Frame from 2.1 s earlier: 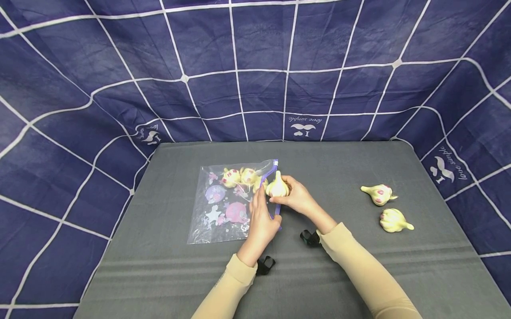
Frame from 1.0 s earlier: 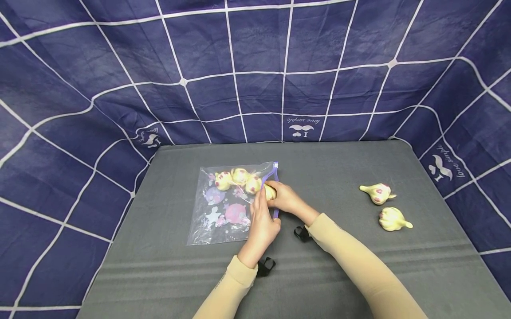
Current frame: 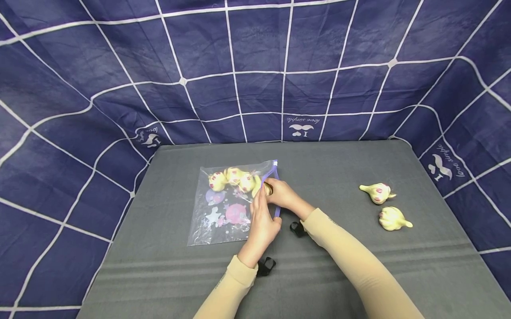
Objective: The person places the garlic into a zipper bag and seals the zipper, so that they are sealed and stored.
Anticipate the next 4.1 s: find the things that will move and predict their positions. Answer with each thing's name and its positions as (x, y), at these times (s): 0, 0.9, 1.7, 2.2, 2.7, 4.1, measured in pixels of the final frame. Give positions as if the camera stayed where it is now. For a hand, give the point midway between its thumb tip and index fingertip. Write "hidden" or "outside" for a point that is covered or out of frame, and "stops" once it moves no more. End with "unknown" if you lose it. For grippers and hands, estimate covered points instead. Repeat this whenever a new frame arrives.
right hand: (259, 191) (285, 176) (325, 169) (350, 174) (368, 183) (394, 217)

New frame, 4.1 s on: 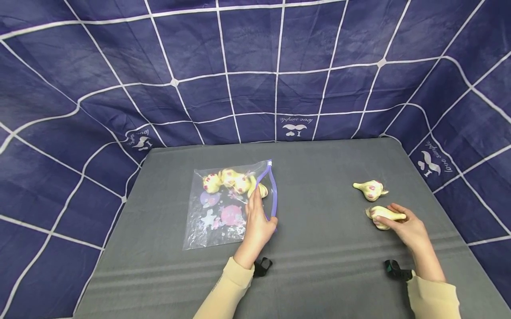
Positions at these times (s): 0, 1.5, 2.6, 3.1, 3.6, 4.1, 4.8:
garlic bulb: (212, 183) (212, 183) (212, 183) (212, 183) (206, 184) (201, 188) (200, 188)
garlic bulb: (228, 178) (228, 178) (228, 178) (228, 178) (222, 177) (218, 179) (216, 180)
garlic bulb: (259, 191) (259, 191) (259, 191) (254, 189) (250, 186) stops
garlic bulb: (382, 217) (336, 189) (275, 192) (271, 195) (268, 194) (265, 191) (264, 195)
right hand: (387, 213) (334, 189) (270, 193) (266, 196) (263, 196) (259, 192) (256, 199)

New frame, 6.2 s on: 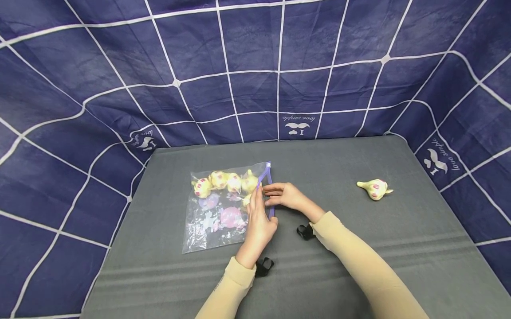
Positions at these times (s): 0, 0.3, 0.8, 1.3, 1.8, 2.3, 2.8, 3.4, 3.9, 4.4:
garlic bulb: (376, 189) (376, 189) (376, 189) (376, 189) (375, 188) (375, 187) (374, 185) (350, 173) (327, 167) (301, 175)
right hand: (263, 196) (291, 185) (331, 171) (367, 171) (377, 180) (375, 185) (374, 183) (349, 170) (325, 165) (297, 174)

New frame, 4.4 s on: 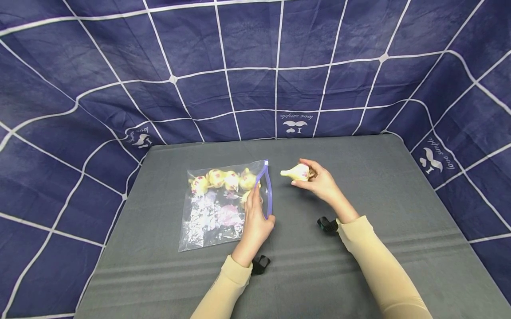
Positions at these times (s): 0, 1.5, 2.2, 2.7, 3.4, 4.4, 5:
garlic bulb: (246, 198) (241, 194) (237, 196) (236, 197) (236, 197) (236, 197) (229, 198)
garlic bulb: (299, 173) (263, 194) (261, 195) (257, 195) (257, 195) (249, 196) (242, 201)
right hand: (295, 172) (255, 196) (253, 201) (263, 190) (271, 172) (264, 197) (257, 202)

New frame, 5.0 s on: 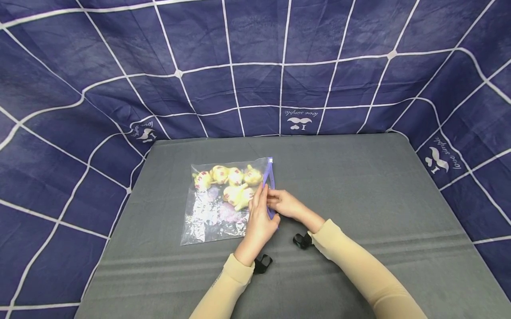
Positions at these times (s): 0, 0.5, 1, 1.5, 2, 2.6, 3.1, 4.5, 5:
garlic bulb: (252, 176) (252, 176) (252, 176) (252, 176) (252, 176) (253, 178) (255, 181) (261, 184) (261, 184)
left hand: (269, 202) (269, 202) (270, 204) (277, 226) (280, 231) (280, 236) (282, 240) (269, 161) (267, 166)
right hand: (260, 198) (264, 195) (280, 167) (274, 164) (266, 167) (268, 168) (269, 169) (273, 180) (272, 180)

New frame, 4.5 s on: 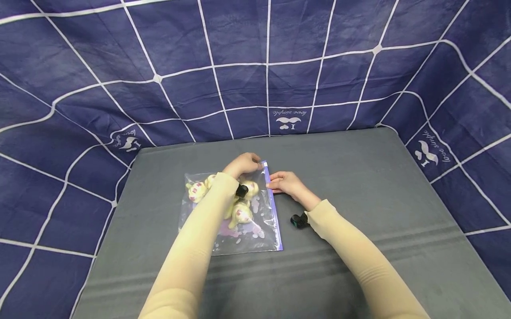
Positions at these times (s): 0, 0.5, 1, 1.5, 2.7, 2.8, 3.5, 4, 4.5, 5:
right hand: (264, 184) (263, 183) (261, 172) (259, 167) (257, 170) (257, 170) (255, 171) stops

